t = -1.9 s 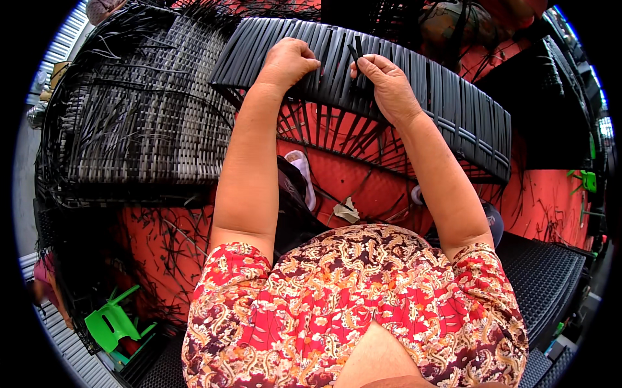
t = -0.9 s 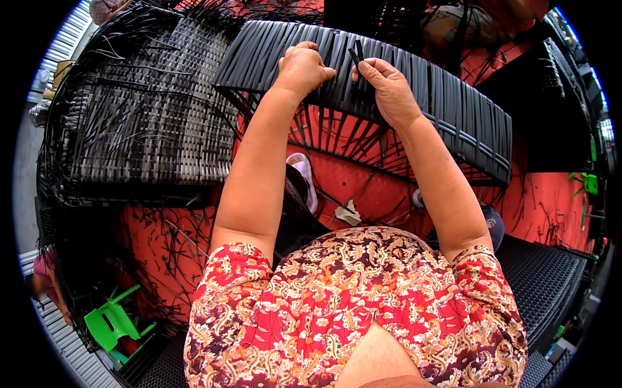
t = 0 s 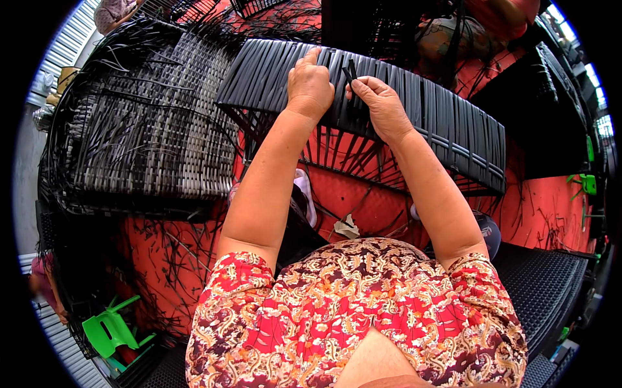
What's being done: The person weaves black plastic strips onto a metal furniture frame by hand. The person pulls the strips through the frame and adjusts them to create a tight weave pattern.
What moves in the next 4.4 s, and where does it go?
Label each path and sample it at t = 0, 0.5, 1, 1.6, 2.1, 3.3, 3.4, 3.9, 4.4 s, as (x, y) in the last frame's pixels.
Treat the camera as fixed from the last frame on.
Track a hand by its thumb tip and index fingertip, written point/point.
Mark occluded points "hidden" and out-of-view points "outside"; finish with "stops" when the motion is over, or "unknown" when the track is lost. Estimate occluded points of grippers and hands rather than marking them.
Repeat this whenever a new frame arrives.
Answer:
pair of black plastic weaving strips: (351, 77) (348, 84) (337, 84) (339, 85) (335, 90) (322, 85) (316, 81) (302, 78) (318, 66)
left hand: (323, 81)/(323, 78) (328, 83)/(326, 85) (322, 84)/(329, 81) (320, 91)/(325, 87) (322, 92)/(329, 87) (315, 73)/(314, 66) (306, 67)/(304, 59) (291, 67)/(291, 57) (296, 90)/(291, 87)
right hand: (355, 82)/(349, 88) (350, 81)/(349, 87) (337, 86)/(340, 94) (345, 87)/(343, 91) (338, 90)/(337, 91) (336, 84)/(337, 74) (333, 71)/(332, 63) (309, 82)/(311, 92) (322, 72)/(320, 83)

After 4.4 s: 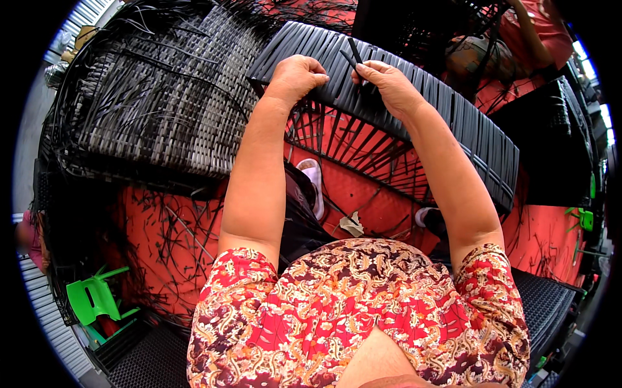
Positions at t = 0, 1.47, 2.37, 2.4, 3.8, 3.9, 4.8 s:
pair of black plastic weaving strips: (355, 59) (359, 64) (370, 67) (371, 67) (363, 80) (359, 82) (358, 85)
left hand: (328, 79)/(322, 75) (334, 90)/(324, 85) (348, 69)/(339, 66) (348, 68)/(338, 66) (346, 81)/(345, 82) stops
right hand: (359, 66)/(354, 76) (364, 68)/(357, 78) (374, 73)/(368, 83) (373, 73)/(368, 83) (367, 83)/(365, 92) stops

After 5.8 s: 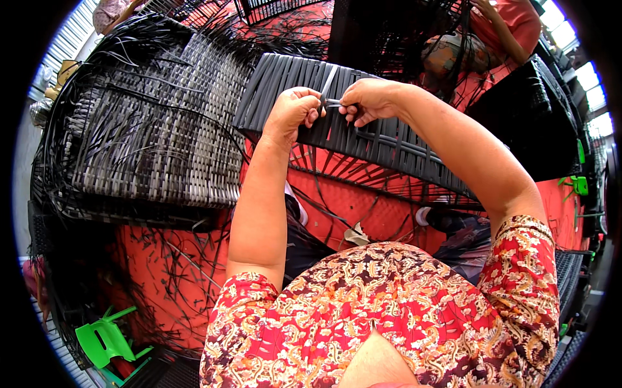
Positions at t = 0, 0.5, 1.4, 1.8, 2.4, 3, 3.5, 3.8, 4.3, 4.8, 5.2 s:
pair of black plastic weaving strips: (332, 103) (327, 105) (316, 95) (291, 82) (327, 70) (336, 70) (337, 69) (336, 69) (336, 69) (333, 69) (331, 72)
left hand: (319, 99)/(322, 98) (314, 97)/(317, 100) (308, 83)/(308, 88) (281, 71)/(283, 77) (300, 96)/(291, 94) (305, 99)/(295, 96) (303, 93)/(297, 93) (304, 84)/(299, 85) (304, 93)/(296, 93) (305, 89)/(298, 86) (312, 76)/(308, 83)
right hand: (340, 102)/(342, 111) (326, 98)/(328, 106) (326, 93)/(330, 100) (297, 86)/(298, 92) (334, 75)/(331, 81) (342, 73)/(336, 80) stops

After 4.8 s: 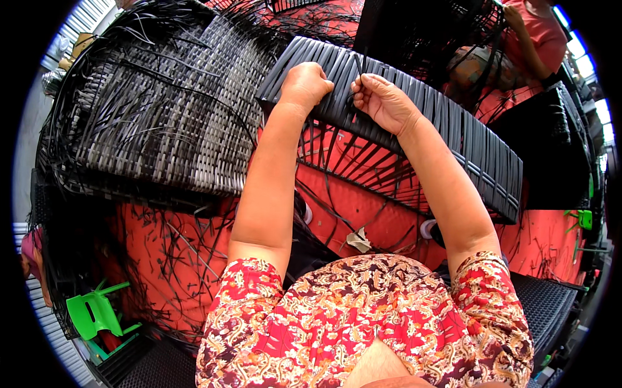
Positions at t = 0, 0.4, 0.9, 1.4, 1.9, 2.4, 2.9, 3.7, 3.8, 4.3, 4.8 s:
pair of black plastic weaving strips: (361, 71) (358, 73) (345, 78) (337, 97) (328, 96) (327, 98) (327, 100) (301, 77) (303, 76) (328, 59) (331, 58)
left hand: (327, 86)/(320, 82) (336, 74)/(331, 80) (325, 98)/(323, 94) (322, 89)/(323, 92) (319, 91)/(321, 86) (320, 95)/(321, 91) (318, 103)/(326, 98) (293, 72)/(298, 70) (295, 68)/(298, 64) (298, 85)/(292, 80) (295, 80)/(289, 80)
right hand: (367, 76)/(361, 83) (366, 79)/(360, 84) (349, 82)/(348, 87) (342, 99)/(340, 106) (331, 97)/(329, 102) (332, 100)/(327, 99) (332, 104)/(328, 105) (309, 81)/(305, 82) (310, 81)/(306, 85) (331, 67)/(330, 70) (335, 64)/(331, 70)

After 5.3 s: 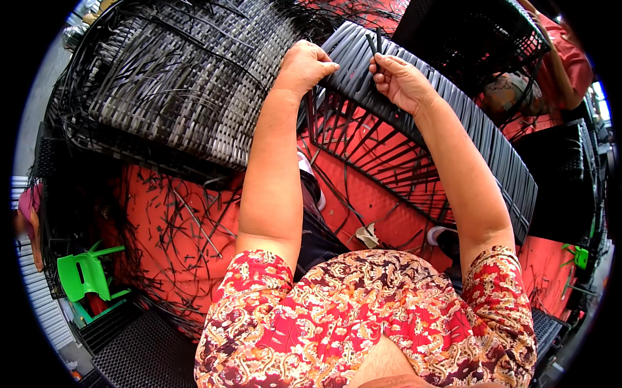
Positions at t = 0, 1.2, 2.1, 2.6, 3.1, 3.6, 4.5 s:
pair of black plastic weaving strips: (376, 49) (365, 52) (344, 70) (344, 68) (340, 70) (320, 50) hidden
left hand: (335, 68)/(326, 64) (347, 61)/(347, 53) (341, 62)/(332, 46) (342, 60)/(315, 33) (339, 64)/(321, 39) (312, 41)/(297, 19) (318, 65)/(311, 58)
right hand: (380, 55)/(376, 61) (369, 60)/(368, 67) (350, 72)/(345, 78) (349, 71)/(346, 79) (347, 73)/(346, 79) (328, 55)/(327, 65) unknown

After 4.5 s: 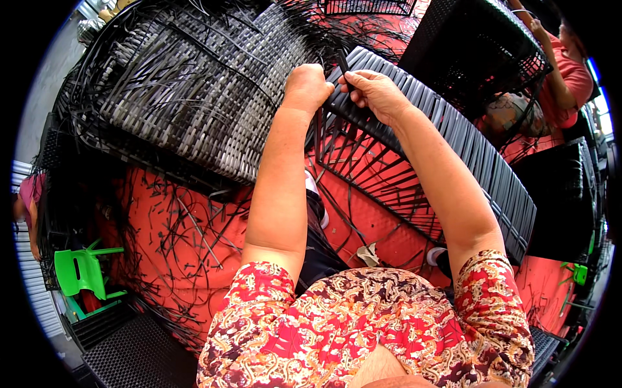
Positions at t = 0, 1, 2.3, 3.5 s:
pair of black plastic weaving strips: hidden (344, 71) (321, 85) (301, 95)
left hand: (326, 88)/(319, 80) (323, 81)/(323, 74) (316, 84)/(311, 78) (279, 85)/(278, 88)

